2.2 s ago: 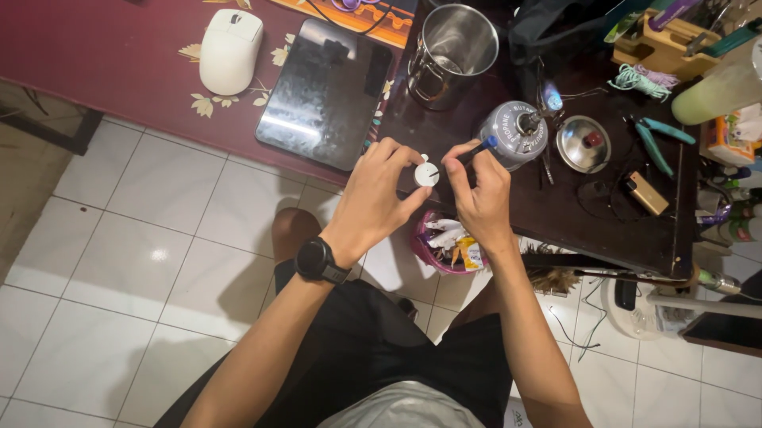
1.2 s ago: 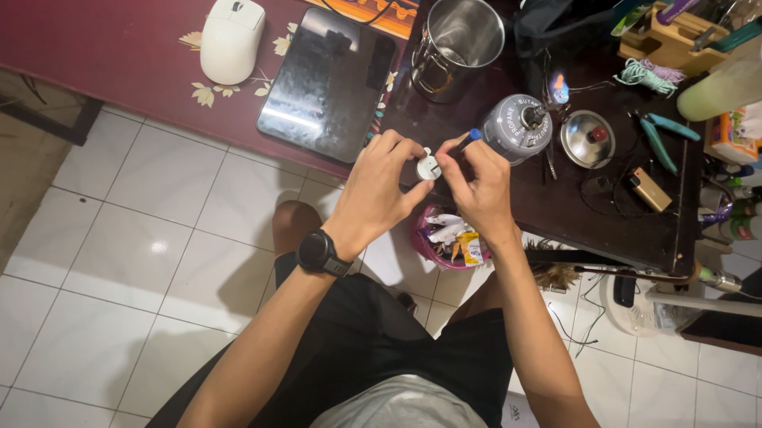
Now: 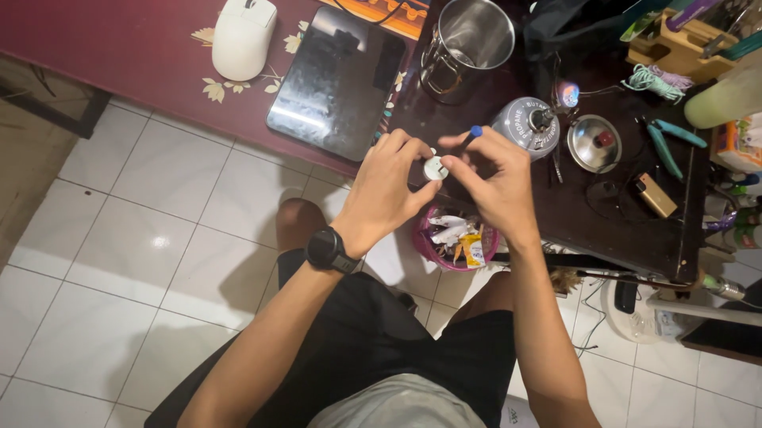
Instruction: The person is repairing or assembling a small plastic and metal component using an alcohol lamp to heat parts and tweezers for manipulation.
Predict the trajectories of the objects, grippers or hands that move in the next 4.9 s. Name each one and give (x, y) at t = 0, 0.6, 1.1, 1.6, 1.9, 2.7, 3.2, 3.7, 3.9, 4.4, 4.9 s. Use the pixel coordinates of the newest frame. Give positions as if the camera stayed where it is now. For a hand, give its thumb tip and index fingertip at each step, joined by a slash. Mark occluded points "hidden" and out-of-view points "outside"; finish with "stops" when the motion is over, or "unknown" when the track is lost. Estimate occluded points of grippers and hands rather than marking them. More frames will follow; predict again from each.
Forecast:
black screwdriver with blue end: (463, 145) (461, 146) (456, 146) (473, 139) (476, 142) (464, 151) (476, 136) (475, 149) (471, 150) (472, 151) (546, 211)
left hand: (437, 185)/(426, 157) (437, 184)/(426, 159) (437, 185)/(426, 158) (435, 184)/(426, 158) (436, 184)/(428, 157) (436, 183)/(428, 159) (436, 183)/(429, 157) (437, 184)/(430, 156) (437, 184)/(430, 157) (437, 184)/(429, 155) (447, 189)/(445, 155)
right hand: (444, 160)/(452, 150) (446, 157)/(464, 152) (444, 156)/(460, 152) (450, 151)/(467, 145) (461, 150)/(470, 143) (457, 161)/(455, 145) (456, 151)/(466, 143) (460, 158)/(463, 147) (459, 160)/(461, 148) (450, 163)/(468, 150) (524, 205)/(537, 199)

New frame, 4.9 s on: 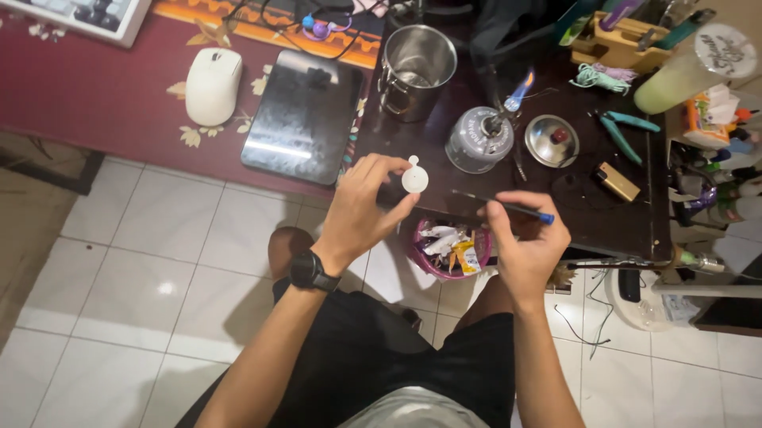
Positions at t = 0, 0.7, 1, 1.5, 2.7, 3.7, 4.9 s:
small white plastic cap: (414, 180) (417, 199) (422, 205) (424, 208) (454, 226) (460, 235) (439, 197)
black screwdriver with blue end: (512, 207) (487, 258) (473, 253) (470, 255) (479, 247) (477, 251) (509, 245)
left hand: (416, 198)/(408, 167) (396, 204)/(427, 194) (402, 209)/(430, 198) (407, 213)/(432, 201) (447, 248)/(452, 210) (453, 257)/(457, 220) (433, 213)/(439, 177)
right hand: (490, 204)/(502, 197) (467, 248)/(481, 235) (451, 245)/(466, 231) (449, 246)/(465, 231) (462, 241)/(457, 241) (477, 245)/(466, 253) (497, 246)/(509, 237)

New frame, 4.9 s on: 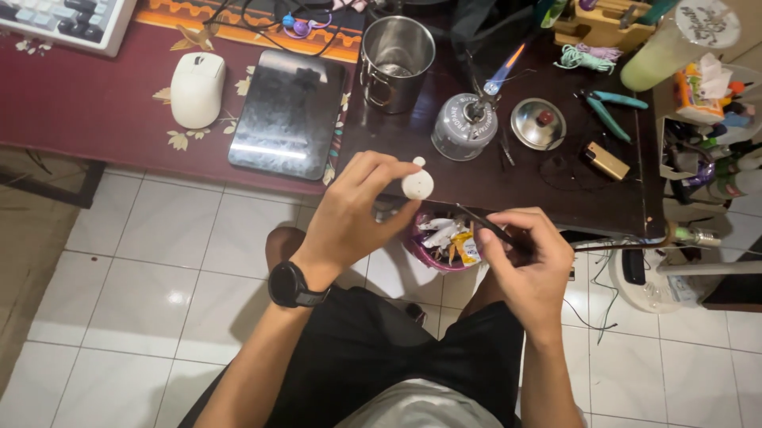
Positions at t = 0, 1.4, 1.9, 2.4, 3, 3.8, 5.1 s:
small white plastic cap: (417, 184) (380, 167) stops
black screwdriver with blue end: (494, 228) (489, 240) (491, 241) (491, 243) (490, 245) (500, 243) (493, 250)
left hand: (415, 202)/(416, 165) (435, 212)/(421, 214) (433, 209)/(421, 211) (435, 211)/(423, 212) (427, 208)/(421, 204) (419, 200)/(421, 186) (438, 229)/(436, 222)
right hand: (482, 231)/(494, 221) (482, 238)/(486, 229) (481, 239)/(485, 231) (479, 240)/(482, 231) (478, 243)/(483, 233) (487, 242)/(497, 233) (485, 255)/(496, 242)

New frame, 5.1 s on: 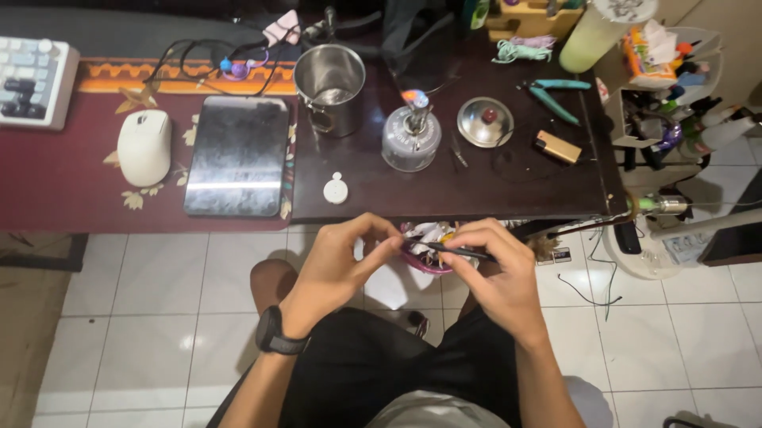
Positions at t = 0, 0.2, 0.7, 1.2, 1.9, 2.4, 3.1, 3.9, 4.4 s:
small white plastic cap: (336, 190) (336, 190) (336, 190) (336, 190) (336, 190) (336, 190) (388, 190) (458, 182) (458, 182)
black screwdriver with blue end: (458, 251) (479, 244) (611, 135) (573, 116) (525, 93) stops
thin black cord: (518, 158) (518, 158) (518, 158) (518, 158) (518, 158) (518, 158) (550, 159) (582, 159) (609, 117)
left hand: (396, 240)/(395, 233) (383, 226)/(381, 235) (419, 215)/(410, 218) (434, 134)/(431, 157) (425, 132)/(431, 145) (428, 137)/(423, 153) (400, 205)/(389, 181) (544, 180)/(540, 168) (564, 118)/(552, 117)
right hand: (446, 257)/(454, 243) (473, 250)/(483, 237) (604, 135)/(611, 124) (528, 92)/(533, 80) (463, 158)/(466, 156) (449, 168)/(451, 162) (538, 214)/(537, 208) (616, 156)/(618, 146) (663, 70)/(661, 64)

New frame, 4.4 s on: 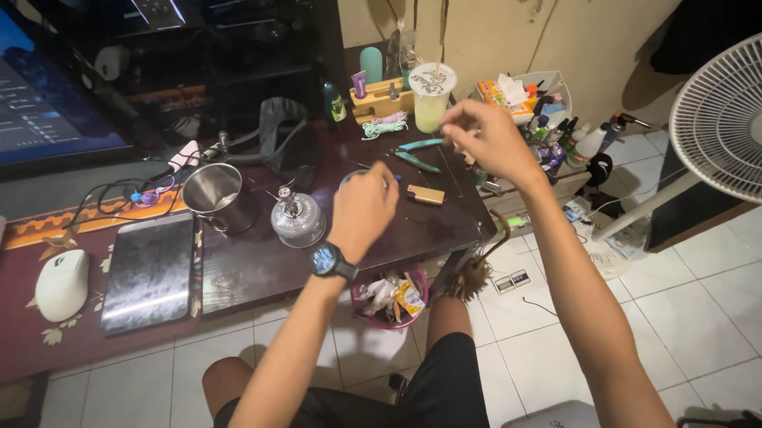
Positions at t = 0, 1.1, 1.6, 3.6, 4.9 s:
thin black cord: (450, 166) (445, 172) (459, 192) hidden (211, 349)
left hand: (394, 183)/(387, 184) (419, 197)/(422, 180) (427, 191)/(423, 178) (510, 223)/(526, 187) (228, 345)/(227, 328)
right hand: (446, 130)/(445, 126) (450, 169)/(449, 173) (481, 207)/(477, 201) unknown

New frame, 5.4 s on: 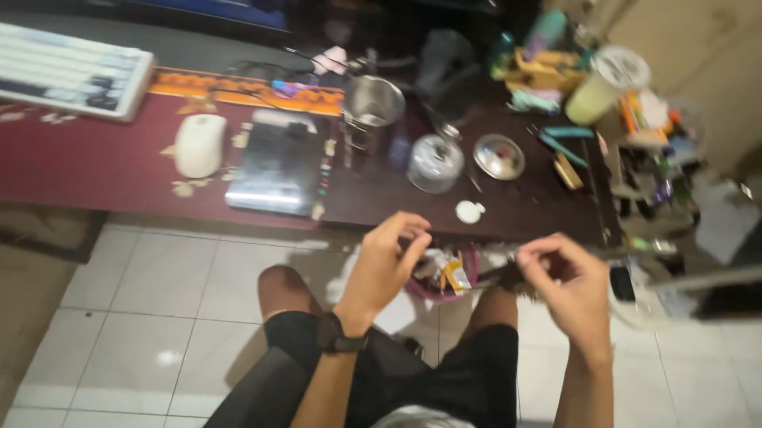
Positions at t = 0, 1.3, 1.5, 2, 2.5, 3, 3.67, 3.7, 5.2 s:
small white plastic cap: (469, 212) (495, 239) (497, 241) (499, 242) (478, 240) (487, 246) (490, 242) (491, 237) (477, 202)
thin black cord: (514, 258) (536, 263) (536, 265) (533, 264) (524, 259) (524, 259) (527, 261) (532, 261) hidden
left hand: (430, 237)/(427, 221) (507, 253)/(511, 217) (504, 254)/(512, 219) (506, 255)/(510, 219) (475, 233)/(483, 235) (477, 237)/(483, 247) (484, 237)/(492, 229) (486, 236)/(491, 223) (500, 248)/(499, 241)
right hand: (519, 257)/(520, 254) (527, 260)/(533, 254) (524, 256)/(530, 250) (520, 256)/(529, 250) (515, 256)/(522, 250) (512, 254)/(520, 248) (517, 256)/(524, 251) (520, 256)/(526, 251) (570, 178)/(589, 172)

